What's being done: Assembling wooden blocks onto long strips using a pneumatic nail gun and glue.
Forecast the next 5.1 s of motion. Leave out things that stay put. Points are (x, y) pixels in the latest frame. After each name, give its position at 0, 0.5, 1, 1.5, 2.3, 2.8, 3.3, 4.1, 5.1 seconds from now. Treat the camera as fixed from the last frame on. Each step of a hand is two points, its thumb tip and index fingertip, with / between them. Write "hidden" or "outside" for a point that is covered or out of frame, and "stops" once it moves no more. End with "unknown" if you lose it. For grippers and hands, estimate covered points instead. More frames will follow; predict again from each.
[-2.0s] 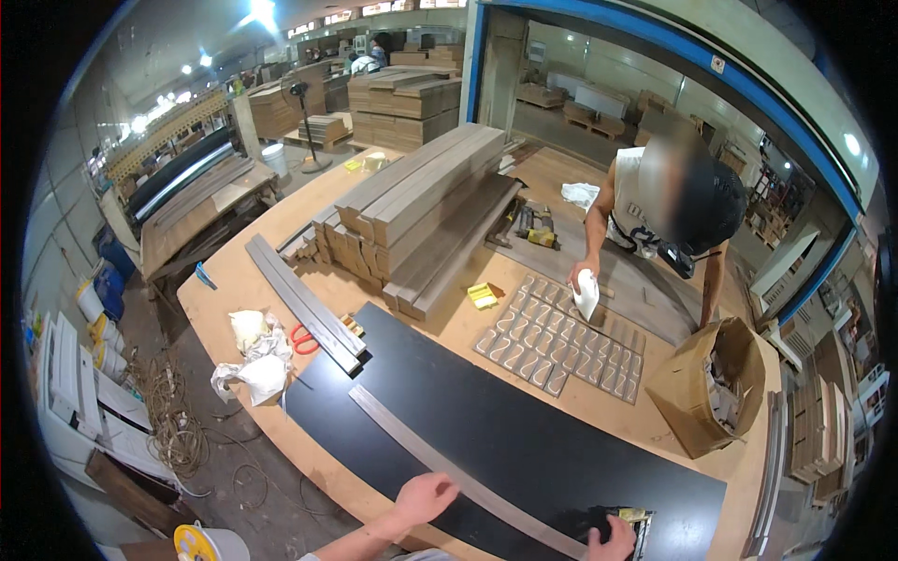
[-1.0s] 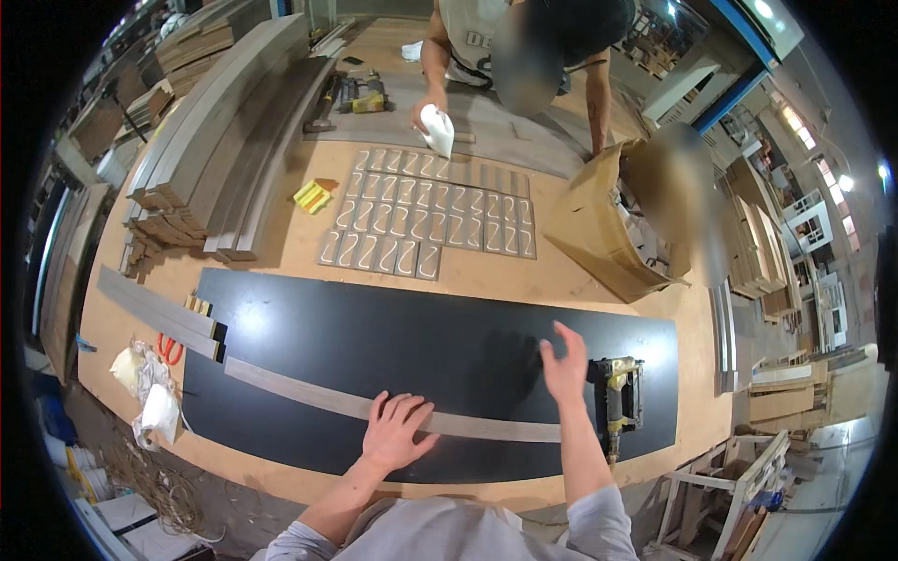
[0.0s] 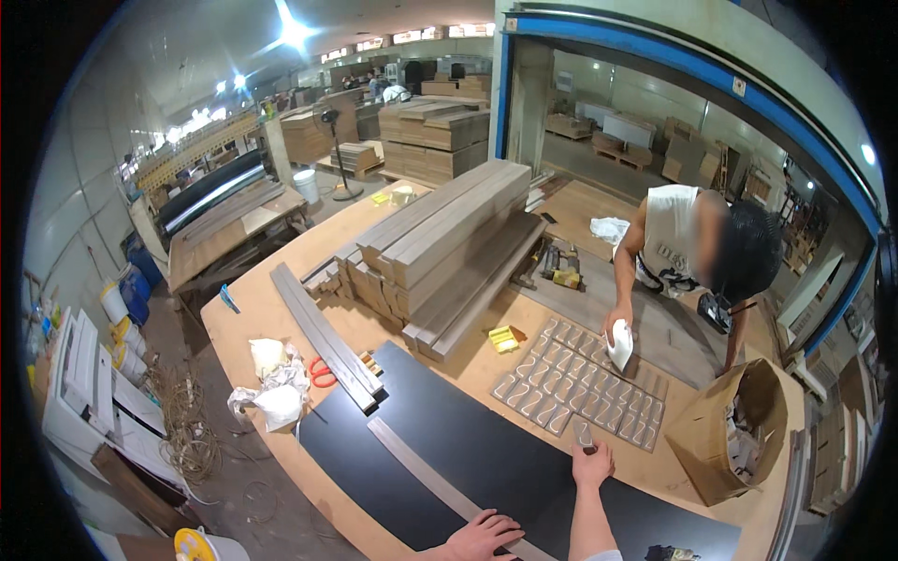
long wooden strip: (449, 494) (443, 534) (439, 549) outside outside outside stops
small glued wooden block: (584, 436) (625, 540) (589, 554) outside outside stops
left hand: (517, 557)/(525, 532) outside/(504, 557) outside outside outside outside outside outside outside
right hand: (578, 447)/(594, 444) (620, 554)/(634, 544) outside/(598, 552) outside outside outside outside outside outside

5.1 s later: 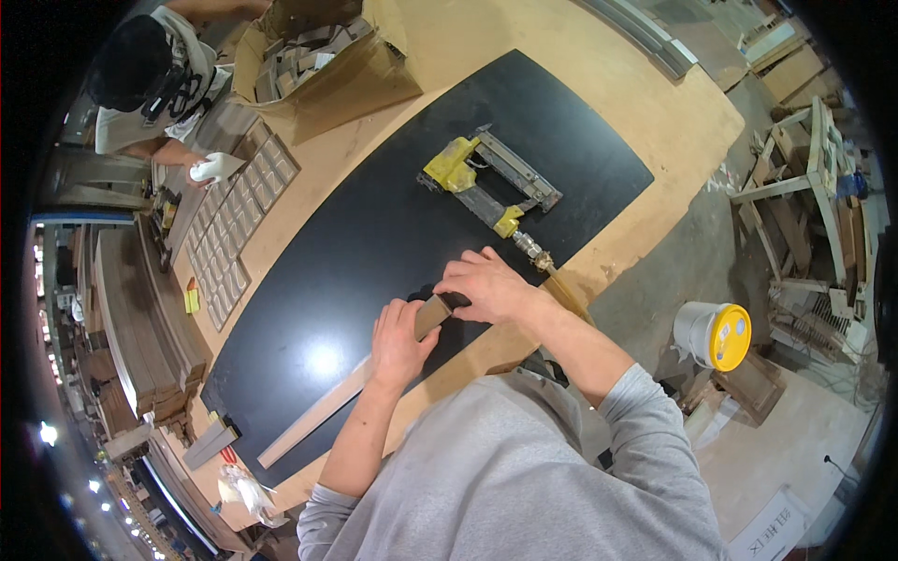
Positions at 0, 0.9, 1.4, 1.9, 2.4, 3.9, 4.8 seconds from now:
long wooden strip: (358, 379) (355, 382) (350, 386) (354, 385) (356, 384) (346, 391) (342, 393)
yellow pneumatic nail gun: (490, 182) (490, 182) (482, 179) (499, 302) (480, 293) (461, 329) (455, 336)
small glued wooden block: (431, 314) (433, 313) (444, 305) (452, 299) (458, 296) (437, 312) (433, 316)
left hand: (434, 331)/(421, 307) (433, 331)/(421, 305) (447, 325)/(431, 299) (456, 323)/(440, 297) (461, 319)/(445, 296) (439, 334)/(421, 312) (439, 333)/(420, 315)
right hand: (461, 316)/(443, 296) (459, 296)/(451, 268) (477, 199)/(480, 130) (473, 326)/(455, 278) (460, 320)/(443, 275) (444, 355)/(429, 301) (436, 363)/(426, 305)

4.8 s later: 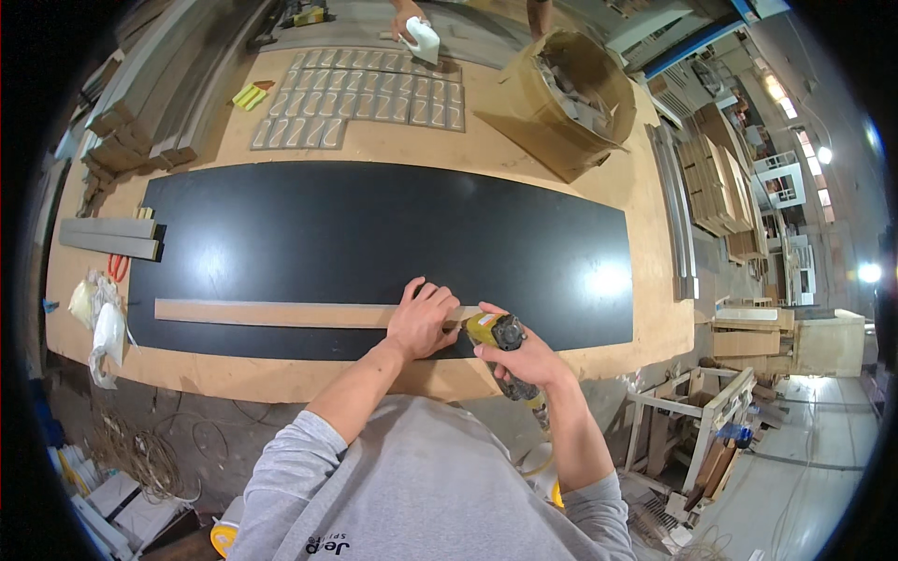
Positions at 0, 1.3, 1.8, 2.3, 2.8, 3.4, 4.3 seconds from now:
long wooden strip: (317, 314) (337, 325) (354, 325) stops
yellow pneumatic nail gun: (501, 344) (568, 287) stops
small glued wooden block: (462, 317) (462, 324) (471, 324) (481, 325) (483, 325) (483, 331) hidden
left hand: (452, 332)/(454, 309) (373, 363)/(369, 359) (395, 338)/(403, 317) (409, 334)/(414, 319) (411, 335)/(416, 320) stops
right hand: (477, 353)/(482, 307) (470, 339)/(470, 309) (485, 333)/(484, 309) (496, 331)/(498, 317) (492, 331)/(500, 318) (488, 324)/(494, 313) (475, 329)/(470, 320)

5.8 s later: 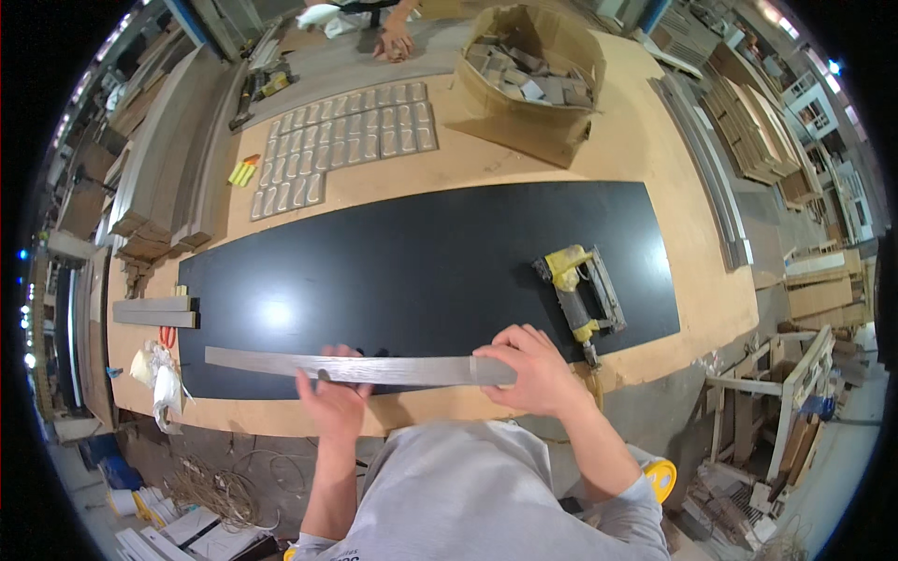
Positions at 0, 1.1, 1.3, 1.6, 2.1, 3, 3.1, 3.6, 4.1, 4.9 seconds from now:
long wooden strip: (359, 369) (358, 316) (361, 322) (361, 319) (354, 323) (368, 303) (368, 303) (368, 303) (361, 331) (367, 351)
small glued wooden block: (427, 137) (427, 137) (427, 137) (434, 135) (426, 160) (456, 331) (447, 335) (474, 316) (547, 318) (493, 346)
left hand: (300, 362)/(334, 345) (366, 343)/(349, 313) (368, 349)/(354, 318) (368, 347)/(354, 315) (363, 348)/(349, 319) (428, 316)/(436, 318) (425, 307)/(429, 321) (432, 330)/(437, 304) (419, 341)/(422, 310) (460, 368)/(466, 338)
right hand: (490, 387)/(480, 355) (455, 202)/(466, 182) (453, 173)/(463, 153) (459, 161)/(471, 148) (446, 197)/(456, 180) (476, 359)/(475, 321) (468, 362)/(466, 324) (485, 349)/(493, 309) (538, 352)/(555, 321) (503, 367)/(501, 338)

